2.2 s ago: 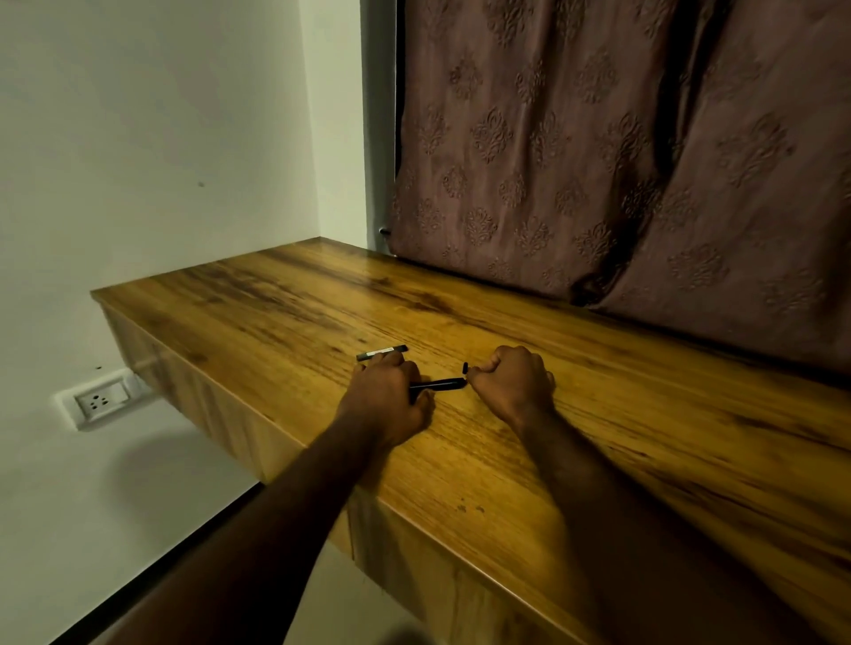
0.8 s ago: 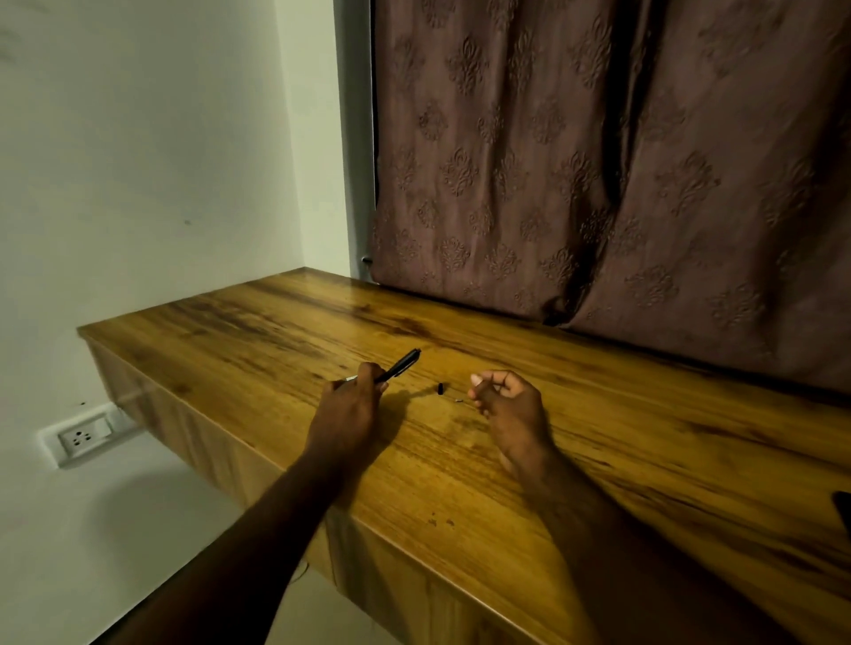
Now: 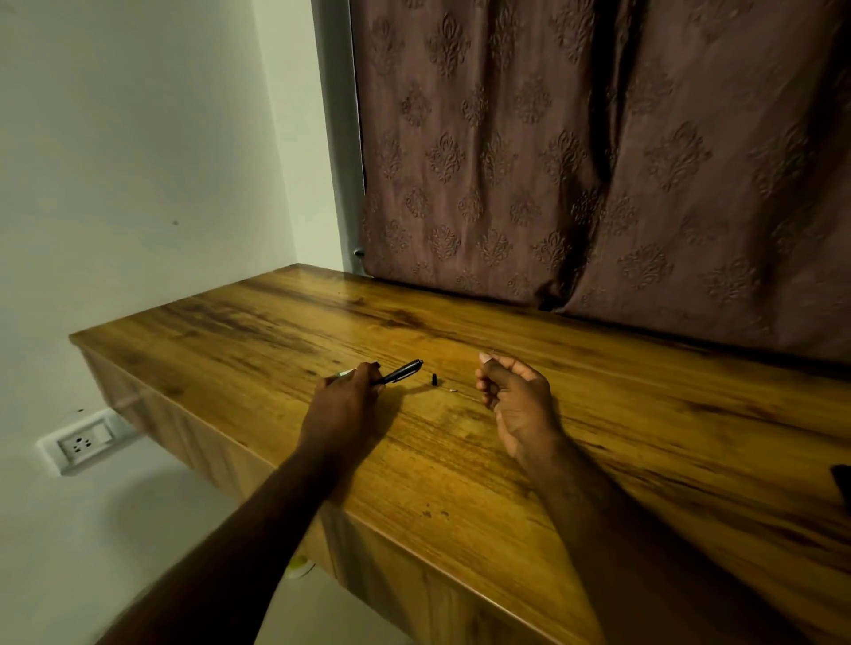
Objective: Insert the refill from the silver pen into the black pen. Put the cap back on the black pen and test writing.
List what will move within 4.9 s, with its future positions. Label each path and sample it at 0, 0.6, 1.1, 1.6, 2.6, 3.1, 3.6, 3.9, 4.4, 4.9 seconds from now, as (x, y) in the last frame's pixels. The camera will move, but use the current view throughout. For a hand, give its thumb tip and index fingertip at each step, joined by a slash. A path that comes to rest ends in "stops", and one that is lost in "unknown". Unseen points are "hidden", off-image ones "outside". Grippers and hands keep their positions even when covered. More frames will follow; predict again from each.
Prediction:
black pen: (392, 376) (404, 383) (404, 384) (405, 385) (406, 386) (407, 387) (407, 386) (406, 386) (405, 384) (395, 377)
left hand: (392, 391)/(380, 383) (400, 392)/(393, 390) (402, 388)/(393, 390) (404, 387)/(394, 391) (405, 386)/(397, 390) (405, 385)/(397, 389) (406, 387)/(398, 391) (404, 386)/(398, 391) (400, 393)/(395, 392) (398, 385)/(386, 382)
right hand: (478, 360)/(479, 356) (459, 364)/(456, 361) (461, 367)/(458, 362) (456, 368)/(452, 366) (442, 379)/(439, 376) (443, 377)/(439, 373) (442, 376)/(447, 372) (445, 375)/(438, 373) (443, 380)/(436, 370) (457, 383)/(455, 382)

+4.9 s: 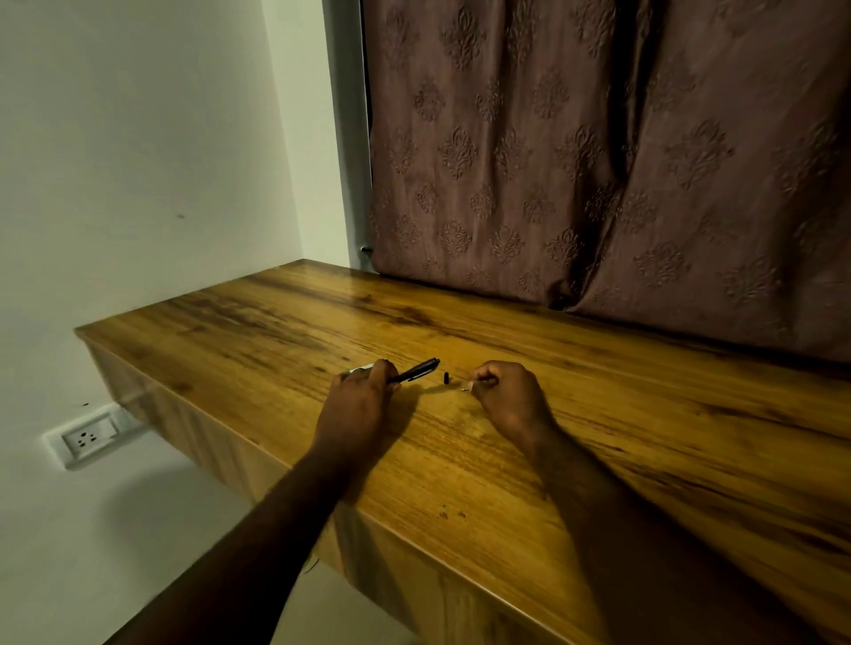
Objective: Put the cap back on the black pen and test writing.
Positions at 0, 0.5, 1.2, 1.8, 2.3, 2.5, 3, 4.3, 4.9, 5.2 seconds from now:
right hand: (469, 382)/(467, 381) (467, 374)/(460, 381) (450, 375)/(446, 367) (448, 374)/(441, 373) (451, 376)/(446, 370) (450, 374)/(444, 373) (456, 368)/(449, 370) (448, 371)/(444, 362) (444, 374)/(441, 372) (440, 359)/(440, 384)

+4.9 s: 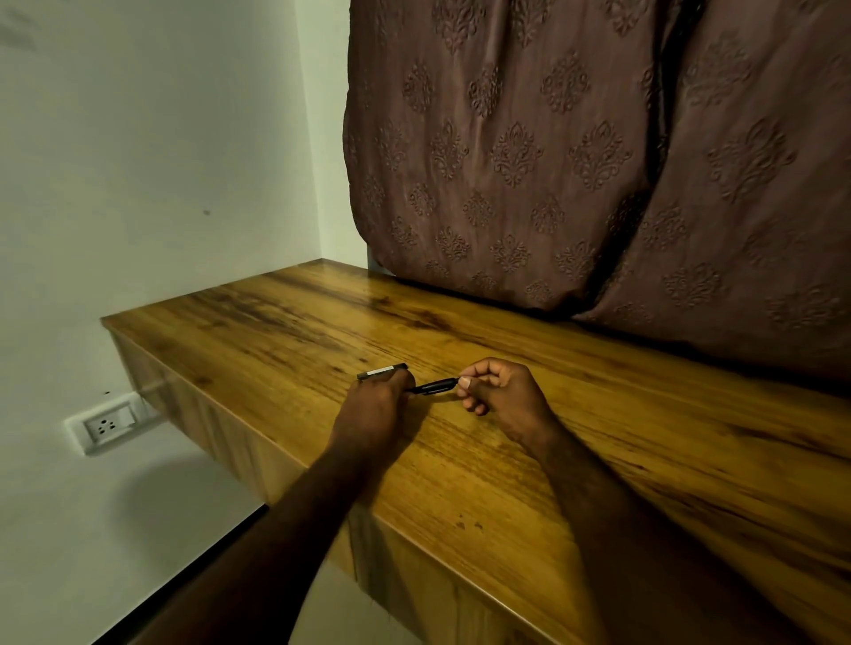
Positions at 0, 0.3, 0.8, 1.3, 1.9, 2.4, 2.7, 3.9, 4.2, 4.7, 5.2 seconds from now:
black pen: (428, 388) (430, 388) (433, 384) (451, 369) (474, 332) (476, 348) (480, 343) stops
left hand: (427, 391)/(413, 397) (430, 393)/(415, 395) (433, 389)/(420, 389) (427, 389)/(426, 405) (421, 397)/(422, 397) (417, 404)/(420, 394) (408, 401)/(423, 394) (416, 407)/(424, 400) stops
right hand: (463, 381)/(460, 379) (460, 366)/(459, 391) (460, 361)/(461, 378) (474, 340)/(471, 352) (518, 290)/(478, 316) (517, 301)/(488, 329) (521, 297)/(489, 325) stops

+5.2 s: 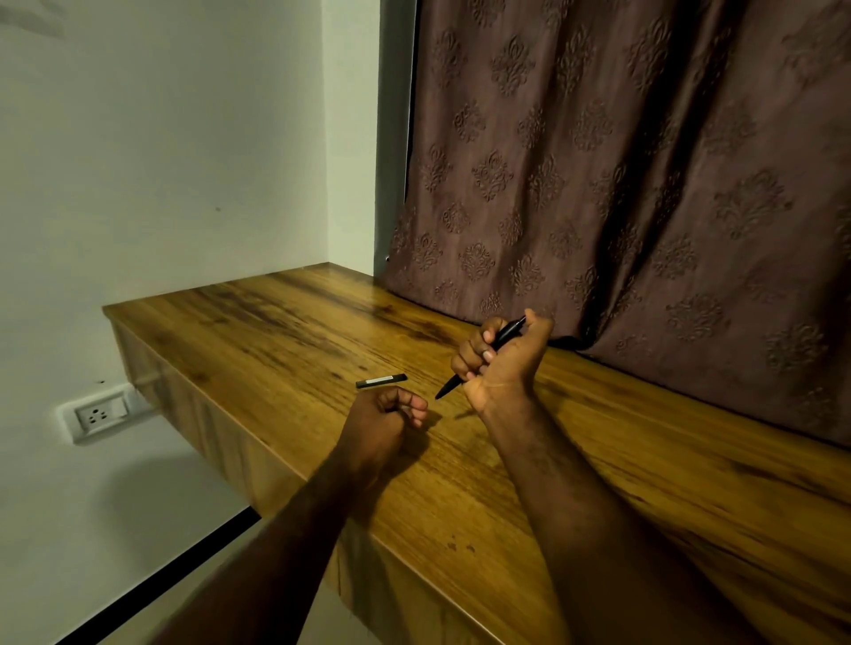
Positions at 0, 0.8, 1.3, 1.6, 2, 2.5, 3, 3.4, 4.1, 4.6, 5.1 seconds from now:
black pen: (481, 356) (476, 361) (475, 364) (452, 364) (448, 358) (459, 357) (463, 354) (467, 353) (461, 337) (449, 333) (451, 337)
left hand: (416, 423)/(425, 410) (412, 426)/(426, 414) (421, 409)/(431, 408) (424, 399)/(436, 417) (414, 391)/(426, 412) (390, 372)/(419, 397) (386, 363)/(419, 397) (381, 360)/(417, 395) (383, 360)/(421, 397) (367, 359)/(422, 399) (369, 358)/(423, 399)
right hand: (524, 311)/(490, 339) (518, 314)/(488, 343) (515, 313)/(482, 344) (472, 321)/(453, 335) (446, 339)/(482, 306) (462, 341)/(499, 314) (465, 336)/(503, 310) (472, 334)/(504, 309) (463, 320)/(496, 284) (445, 316)/(472, 267) (451, 318)/(471, 273)

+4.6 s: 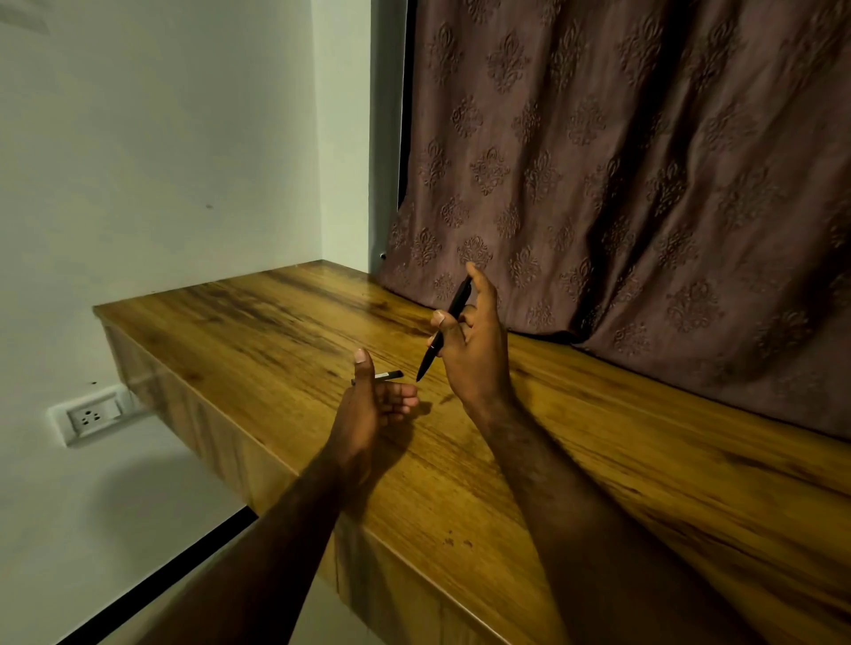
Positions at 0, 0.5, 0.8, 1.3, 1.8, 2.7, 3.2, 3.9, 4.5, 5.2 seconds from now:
black pen: (444, 328) (446, 332) (446, 331) (446, 330) (440, 332) (450, 324) (453, 322) (456, 323) (463, 321) (502, 363)
left hand: (362, 356)/(418, 395) (364, 355)/(419, 395) (366, 356)/(419, 395) (367, 355)/(420, 394) (369, 355)/(420, 395) (360, 355)/(421, 396) (357, 354)/(422, 394) (356, 355)/(422, 394) (339, 370)/(411, 379) (358, 368)/(426, 386)
right hand: (440, 311)/(467, 262) (446, 314)/(466, 268) (444, 312)/(461, 266) (443, 310)/(461, 265) (433, 314)/(447, 263) (447, 305)/(466, 260) (452, 303)/(474, 261) (456, 301)/(478, 261) (468, 295)/(496, 267) (516, 345)/(550, 329)

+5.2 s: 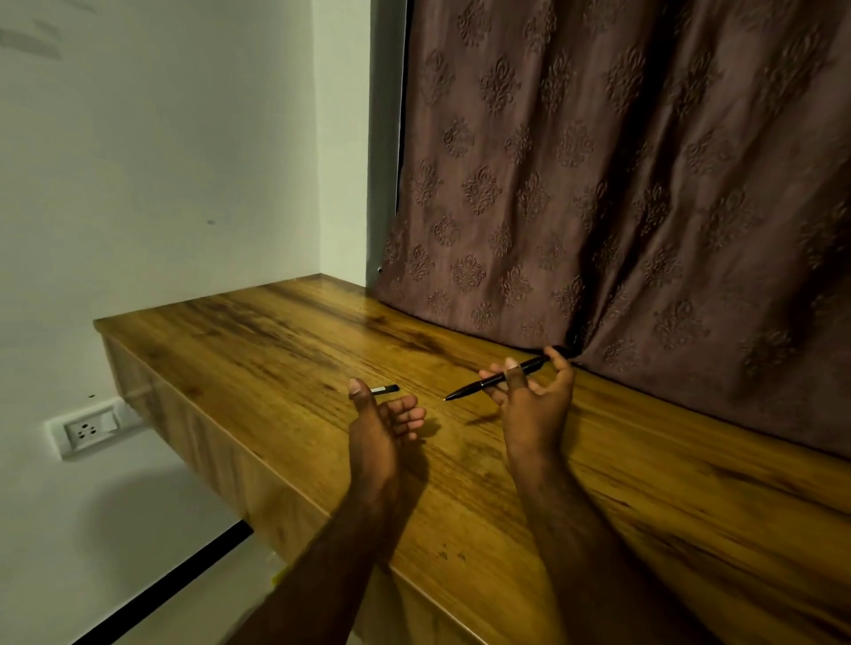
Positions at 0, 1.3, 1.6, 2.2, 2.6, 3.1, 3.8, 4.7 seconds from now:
black pen: (496, 379) (496, 387) (491, 389) (502, 384) (497, 384) (501, 387) (490, 392) (425, 403)
left hand: (355, 384)/(422, 401) (359, 388)/(413, 405) (365, 386)/(419, 410) (377, 384)/(435, 418) (379, 385)/(436, 417) (391, 385)/(437, 424) (390, 383)/(441, 423) (384, 410)/(387, 412)
right hand: (510, 361)/(542, 346) (504, 367)/(532, 337) (497, 365)/(526, 335) (518, 367)/(557, 352) (514, 366)/(551, 352) (514, 370)/(551, 353) (502, 372)/(538, 355) (451, 403)/(450, 391)

